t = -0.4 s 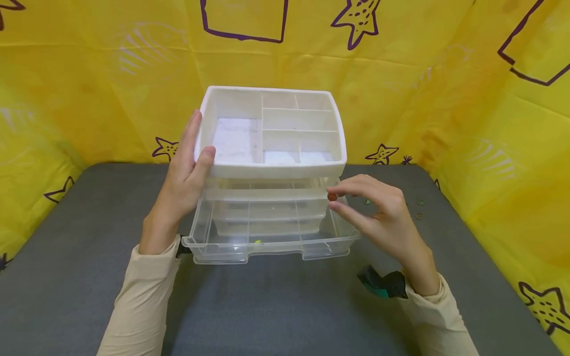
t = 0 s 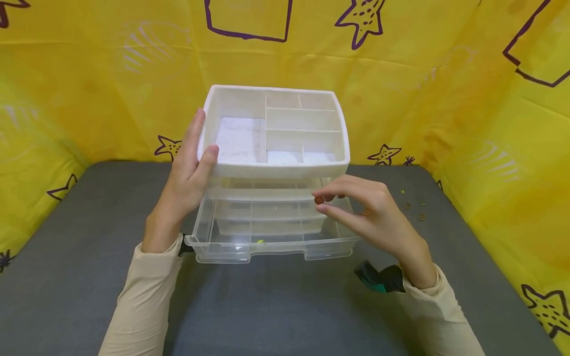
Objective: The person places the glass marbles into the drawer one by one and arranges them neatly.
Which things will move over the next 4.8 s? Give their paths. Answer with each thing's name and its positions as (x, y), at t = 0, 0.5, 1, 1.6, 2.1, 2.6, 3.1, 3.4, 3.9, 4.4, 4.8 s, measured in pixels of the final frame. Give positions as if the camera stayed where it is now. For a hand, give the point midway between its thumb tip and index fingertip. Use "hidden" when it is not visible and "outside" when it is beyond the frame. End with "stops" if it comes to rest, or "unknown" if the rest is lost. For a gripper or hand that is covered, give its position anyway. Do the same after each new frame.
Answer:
red glass marble: (319, 200) (308, 209) (297, 218) (294, 229) (295, 232) (289, 240) stops
right hand: (314, 208) (303, 217) (290, 229) (288, 238) (290, 240) (289, 236) (295, 229) (301, 225) (317, 213) (330, 207) (343, 203)

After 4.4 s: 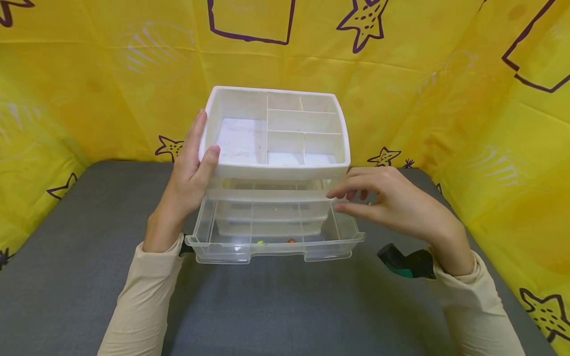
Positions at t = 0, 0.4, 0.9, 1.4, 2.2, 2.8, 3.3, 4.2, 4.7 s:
right hand: (331, 208) (343, 205) (353, 202) (357, 197) (357, 195) (357, 194) (360, 197) (364, 202) (365, 204)

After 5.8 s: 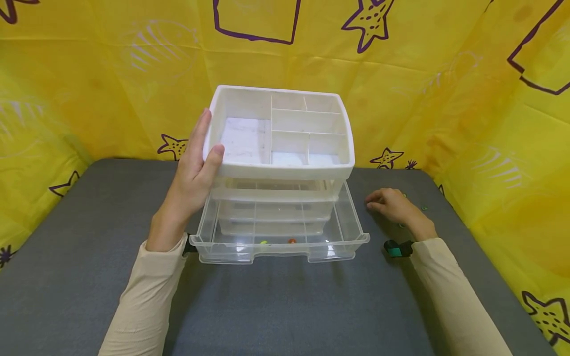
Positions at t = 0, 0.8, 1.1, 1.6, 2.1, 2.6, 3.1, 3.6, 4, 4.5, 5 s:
green glass marble: (369, 204) (369, 198) (370, 196) (375, 190) (379, 188) (382, 185) (378, 184) (369, 187) (357, 192) (341, 201) (323, 209)
right hand: (366, 205) (366, 201) (366, 198) (370, 194) (374, 192) (375, 190) (373, 190) (364, 194) (353, 201) (335, 211) (318, 219)

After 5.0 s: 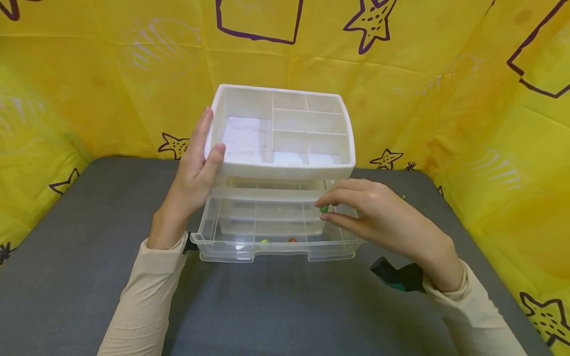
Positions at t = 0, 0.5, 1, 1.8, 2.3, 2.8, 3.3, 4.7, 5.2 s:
green glass marble: (324, 209) (306, 217) (300, 225) (301, 233) (298, 237) stops
right hand: (319, 218) (301, 227) (294, 234) (295, 242) (294, 241) (302, 229) (322, 217) (379, 215) (386, 210)

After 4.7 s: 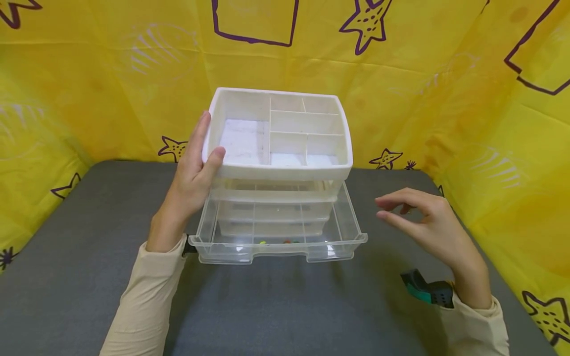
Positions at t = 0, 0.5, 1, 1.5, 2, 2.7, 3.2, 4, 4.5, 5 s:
right hand: (377, 215) (385, 210) (384, 210) (386, 211) (388, 214) (392, 218) (392, 224) (395, 231) (393, 233) (388, 228)

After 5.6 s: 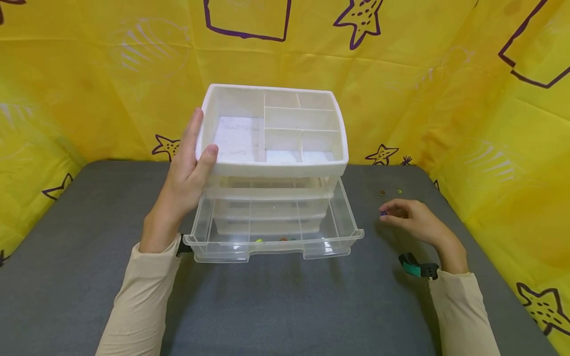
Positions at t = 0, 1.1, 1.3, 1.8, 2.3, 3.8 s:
dark blue glass marble: (384, 213) (377, 203) (376, 201) (375, 196) (367, 193) (315, 206)
right hand: (379, 217) (373, 209) (373, 208) (371, 203) (362, 201) (311, 216)

